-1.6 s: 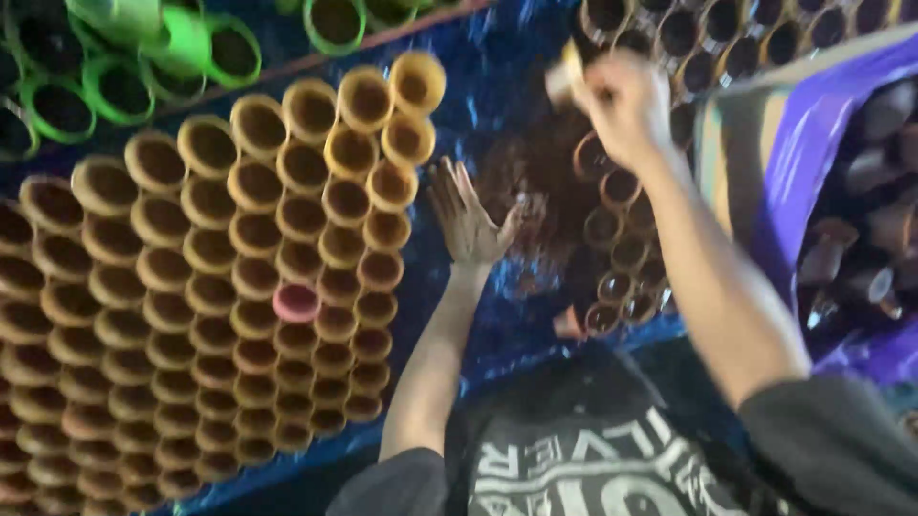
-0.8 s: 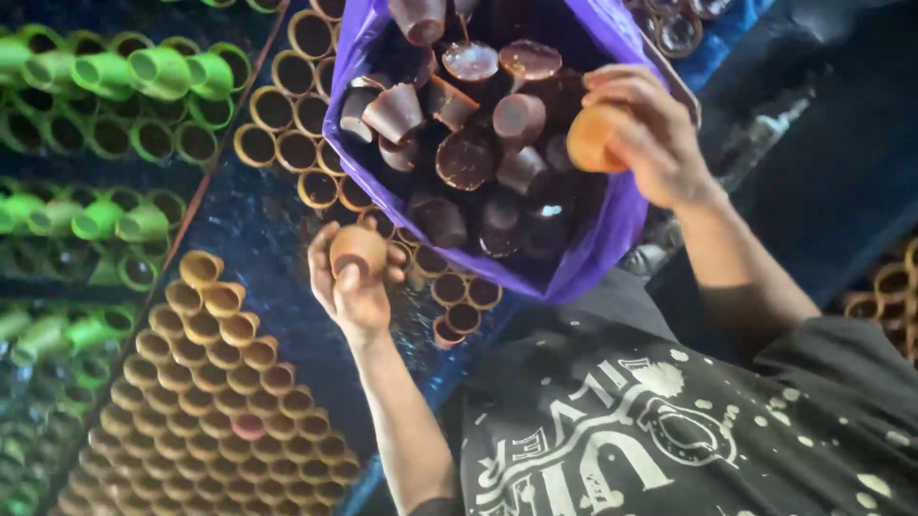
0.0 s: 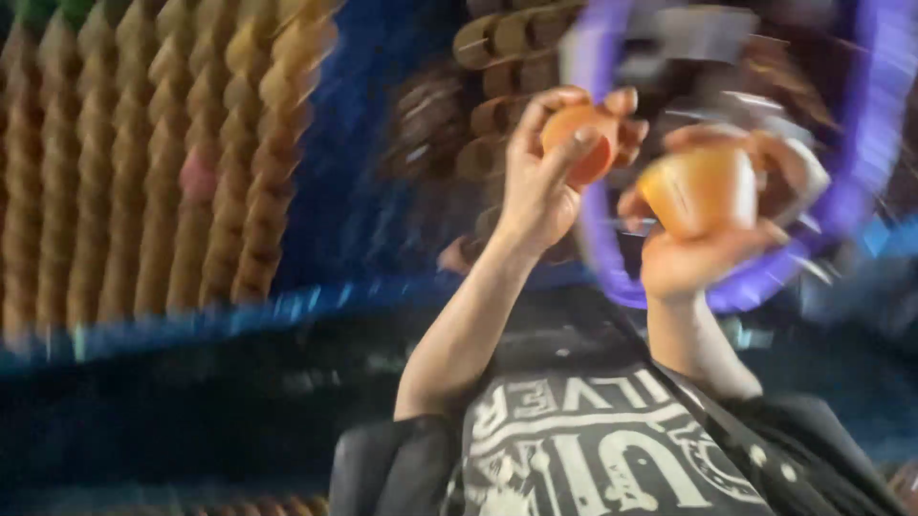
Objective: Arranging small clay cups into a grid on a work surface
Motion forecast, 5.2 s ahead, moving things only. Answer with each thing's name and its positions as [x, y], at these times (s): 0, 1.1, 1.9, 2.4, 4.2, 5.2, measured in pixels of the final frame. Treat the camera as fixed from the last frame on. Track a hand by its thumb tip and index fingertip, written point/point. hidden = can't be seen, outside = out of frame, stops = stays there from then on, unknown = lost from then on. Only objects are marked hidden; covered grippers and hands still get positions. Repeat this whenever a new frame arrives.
pink cup: [455, 258] [545, 234] [483, 225] [316, 191] stops
salmon-pink cup: hidden hidden hidden hidden [398, 159] [327, 158]
left hand: [590, 134]/[578, 104] [473, 164]/[467, 158] [446, 175]/[439, 179] [385, 237]/[356, 203] [475, 220]/[476, 191] [913, 100]/[907, 34]
right hand: [774, 239]/[756, 145] [527, 248]/[533, 224] [483, 250]/[499, 215] [387, 230]/[394, 218] [397, 193]/[411, 175] [818, 249]/[890, 186]

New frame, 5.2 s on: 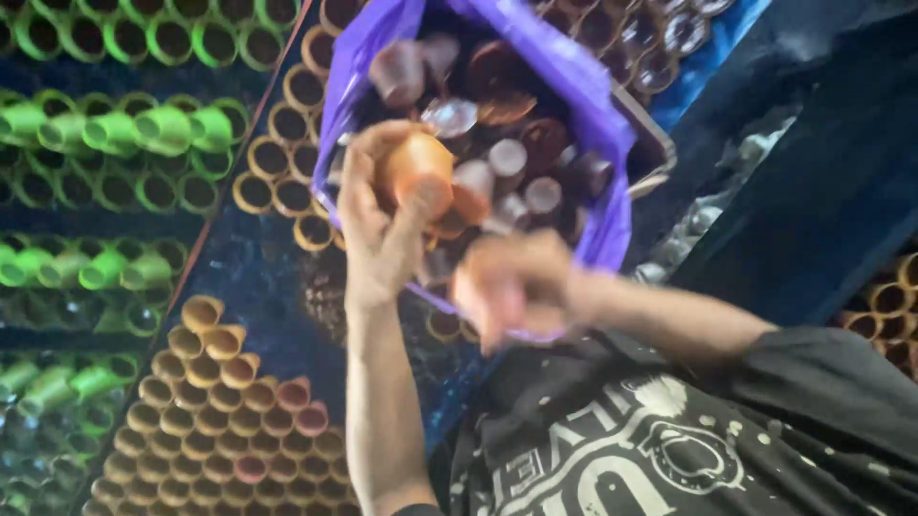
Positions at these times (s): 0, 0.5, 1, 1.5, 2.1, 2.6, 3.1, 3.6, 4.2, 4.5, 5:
orange cup: [419, 169] [324, 292] [274, 362] [268, 376] stops
coral-orange cup: [488, 298] [381, 348] [256, 342] stops
yellow-orange cup: hidden hidden [295, 246] [303, 245] [459, 274] [568, 95] [482, 242] [223, 300] [231, 310] stops
yellow-orange cup: hidden hidden hidden hidden [266, 192] [339, 271] [334, 224] hidden hidden hidden hidden
yellow-orange cup: hidden hidden hidden hidden hidden hidden hidden hidden [234, 193] [328, 279] [597, 150]
left hand: [431, 187]/[401, 129] [336, 289]/[303, 290] [288, 360]/[252, 370] [294, 285]/[291, 266] [313, 207]/[310, 205] [342, 285]/[306, 252] [344, 247]/[304, 204] [407, 353]/[385, 344] [228, 272]/[196, 254] [310, 226]/[298, 213] [309, 271]/[320, 252]
right hand: [492, 320]/[471, 260] [384, 375]/[382, 331] [268, 312]/[251, 305] [320, 259]/[328, 261] [458, 318]/[431, 240] [581, 80]/[552, 71] [533, 250]/[490, 185] [239, 326]/[248, 324] [254, 212]/[254, 216] [330, 272]/[318, 272] [610, 165]/[582, 120]

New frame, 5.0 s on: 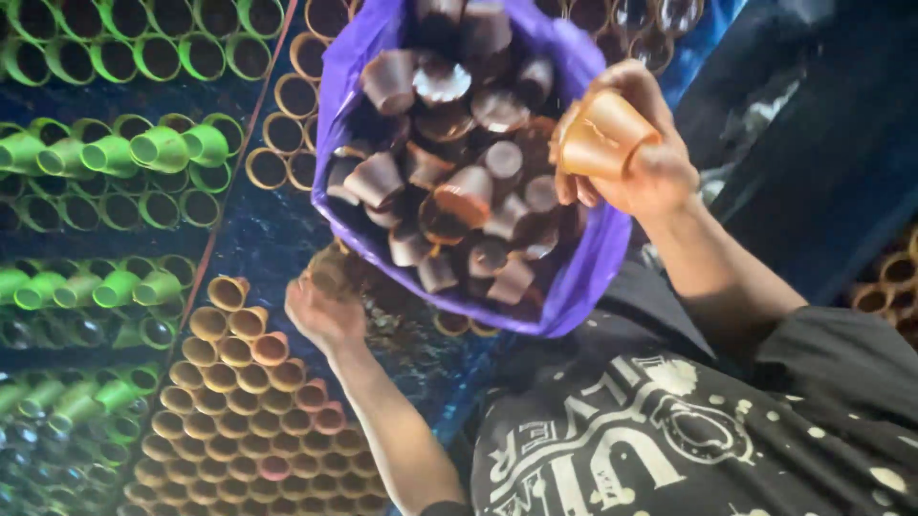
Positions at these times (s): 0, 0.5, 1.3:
yellow-orange cup: [602, 136] [472, 144] hidden
yellow-orange cup: [333, 269] [403, 264] hidden
left hand: [315, 277]/[325, 256] [404, 283]/[349, 230] [400, 429]/[384, 436]
right hand: [617, 151]/[585, 105] [473, 140]/[461, 111] [407, 433]/[399, 435]

